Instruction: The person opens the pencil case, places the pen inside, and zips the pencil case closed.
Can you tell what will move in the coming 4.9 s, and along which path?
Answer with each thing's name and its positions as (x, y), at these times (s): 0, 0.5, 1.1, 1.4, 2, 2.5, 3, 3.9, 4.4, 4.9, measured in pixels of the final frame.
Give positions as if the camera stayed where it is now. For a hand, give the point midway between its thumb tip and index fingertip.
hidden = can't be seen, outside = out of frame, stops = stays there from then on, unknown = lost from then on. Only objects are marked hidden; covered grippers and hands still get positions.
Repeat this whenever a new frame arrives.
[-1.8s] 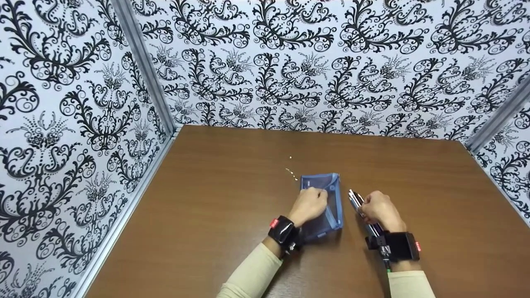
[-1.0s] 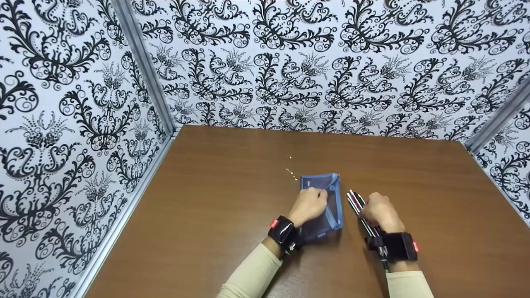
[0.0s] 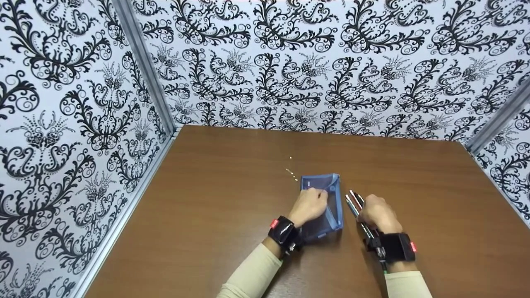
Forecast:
teal pencil: (359, 219) (359, 218) (358, 218) (357, 217) (361, 212) (360, 210) (359, 208) (359, 200) (359, 196) (362, 191)
right hand: (365, 222) (364, 222) (363, 222) (363, 221) (367, 216) (365, 213) (360, 210) (362, 196) (363, 191) (367, 188)

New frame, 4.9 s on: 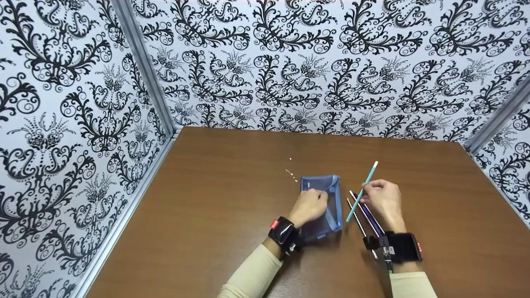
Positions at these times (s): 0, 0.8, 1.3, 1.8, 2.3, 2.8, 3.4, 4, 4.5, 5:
teal pencil: (362, 191) (360, 190) (353, 192) (351, 192) (350, 192) (348, 192) (346, 194) (344, 195) (342, 197) (340, 198)
right hand: (366, 188) (365, 186) (359, 188) (356, 190) (354, 191) (351, 192) (350, 193) (347, 194) (345, 197) (344, 197)

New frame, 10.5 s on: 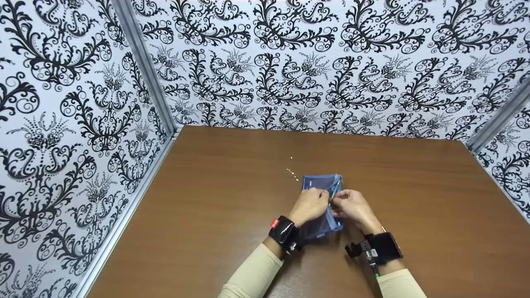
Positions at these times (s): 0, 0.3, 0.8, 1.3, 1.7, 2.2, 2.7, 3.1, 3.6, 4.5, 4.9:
right hand: (335, 201) (333, 202) (335, 202) (344, 202) (350, 203) (354, 212) (360, 215) (360, 219) (362, 222) (360, 223) (358, 219)

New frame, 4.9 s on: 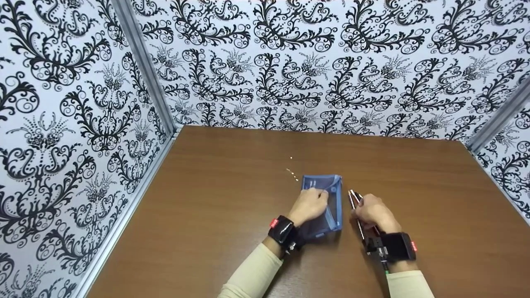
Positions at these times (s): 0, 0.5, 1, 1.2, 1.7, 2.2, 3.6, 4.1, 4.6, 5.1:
dark striped pencil: (358, 220) (357, 215) (357, 212) (357, 210) (356, 210) (355, 209) (356, 200) (357, 199) (357, 196) (359, 194)
right hand: (358, 219) (357, 210) (356, 208) (357, 206) (356, 205) (356, 204) (359, 195) (360, 194) (362, 192) (364, 190)

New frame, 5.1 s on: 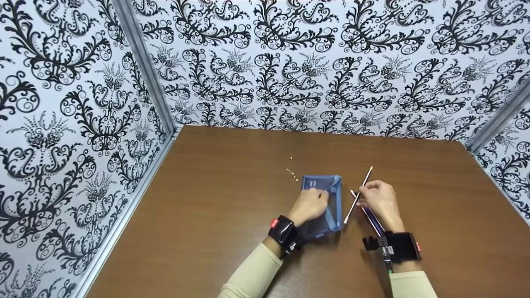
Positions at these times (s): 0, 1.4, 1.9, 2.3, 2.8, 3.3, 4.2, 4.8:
dark striped pencil: (359, 195) (359, 192) (358, 193) (356, 192) (354, 192) (351, 193) (348, 193) (344, 195)
right hand: (364, 190) (365, 189) (364, 189) (362, 189) (361, 189) (357, 189) (352, 192) (349, 193)

